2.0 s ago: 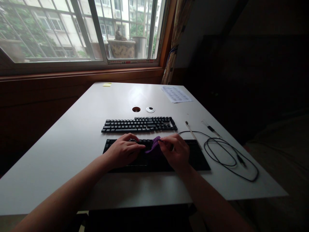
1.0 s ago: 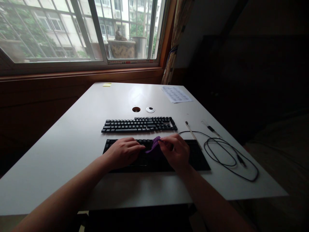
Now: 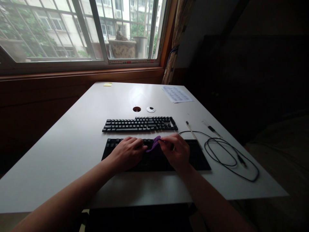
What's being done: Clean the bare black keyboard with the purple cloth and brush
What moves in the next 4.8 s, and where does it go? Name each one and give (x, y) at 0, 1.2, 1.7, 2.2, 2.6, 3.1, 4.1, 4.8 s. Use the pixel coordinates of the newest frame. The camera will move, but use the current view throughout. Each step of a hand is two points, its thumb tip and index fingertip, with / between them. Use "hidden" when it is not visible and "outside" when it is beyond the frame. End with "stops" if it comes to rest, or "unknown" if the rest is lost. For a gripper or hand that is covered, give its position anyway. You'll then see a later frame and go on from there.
left hand: (142, 152)/(147, 149) (141, 151)/(148, 146) (140, 152)/(149, 147) (142, 154)/(149, 151) (141, 152)/(149, 149) (139, 151)/(147, 150) (134, 119)/(137, 117) (133, 118)/(134, 117)

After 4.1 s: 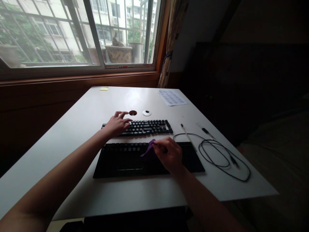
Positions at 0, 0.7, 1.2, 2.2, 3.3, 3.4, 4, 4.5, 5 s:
purple cloth: (149, 148) (150, 148) (156, 145) (163, 145) (155, 146) (151, 146) (147, 144) stops
black keycap: hidden hidden (125, 120) (136, 145) (129, 146) (130, 147) (130, 149) (140, 146) (143, 146)
left hand: (130, 123)/(133, 121) (129, 122)/(130, 121) (131, 121)/(129, 119) (141, 150)/(141, 147) (141, 148)/(142, 145) (141, 148)/(142, 146) (141, 150)/(142, 147) (140, 145)/(140, 143) (141, 148)/(142, 146)
right hand: (155, 145)/(155, 144) (155, 146)/(155, 146) (162, 140)/(164, 140) (169, 137)/(170, 137) (158, 140)/(158, 139) (154, 143)/(153, 141) (148, 148)/(145, 146) (152, 148)/(148, 146) (149, 149)/(145, 148)

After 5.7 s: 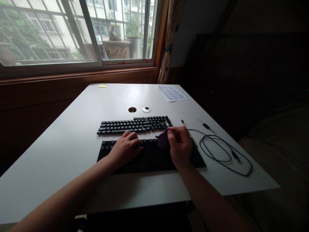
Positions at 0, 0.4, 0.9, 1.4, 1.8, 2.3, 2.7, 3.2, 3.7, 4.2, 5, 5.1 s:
left hand: (141, 147)/(141, 144) (141, 147)/(142, 145) (141, 147)/(142, 145) (142, 148)/(142, 145) (141, 147)/(142, 145) (143, 150)/(144, 149) (143, 149)/(142, 151) (142, 149)/(140, 152) (142, 149)/(142, 149) (140, 149)/(145, 147) (139, 151)/(145, 147) (139, 153)/(144, 152)

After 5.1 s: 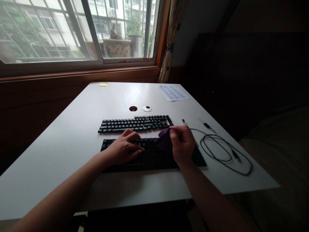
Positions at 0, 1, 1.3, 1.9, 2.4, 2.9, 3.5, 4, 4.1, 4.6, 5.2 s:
left hand: (140, 151)/(145, 151) (141, 148)/(146, 145) (141, 148)/(146, 145) (141, 147)/(145, 147) (141, 150)/(145, 148) (140, 148)/(146, 146) (141, 148)/(145, 146) (141, 147)/(145, 145) (139, 147)/(143, 145) (135, 147)/(140, 147) (135, 145)/(140, 146)

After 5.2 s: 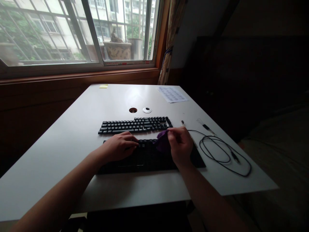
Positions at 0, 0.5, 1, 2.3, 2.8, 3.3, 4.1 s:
black keycap: hidden hidden hidden (128, 117) (125, 117) (125, 118) (142, 141)
left hand: (134, 147)/(140, 147) (133, 122)/(135, 119) (134, 121)/(136, 120) (127, 116)/(127, 116) (129, 117)/(128, 117) (129, 118)/(128, 118) (144, 145)/(145, 142)

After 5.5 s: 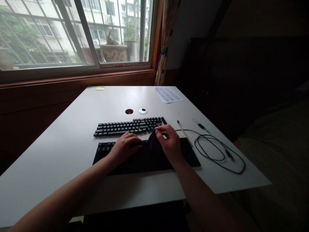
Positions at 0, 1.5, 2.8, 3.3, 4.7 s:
purple cloth: (154, 141) (145, 143) (162, 139) (160, 140) (160, 140)
left hand: (140, 146)/(141, 144) (140, 143)/(139, 139) (140, 148)/(142, 146) (142, 148)/(141, 152) (143, 144)/(144, 141)
right hand: (157, 132)/(156, 131) (146, 143)/(143, 142) (171, 130)/(172, 129) (169, 131)/(169, 131) (167, 131)/(169, 130)

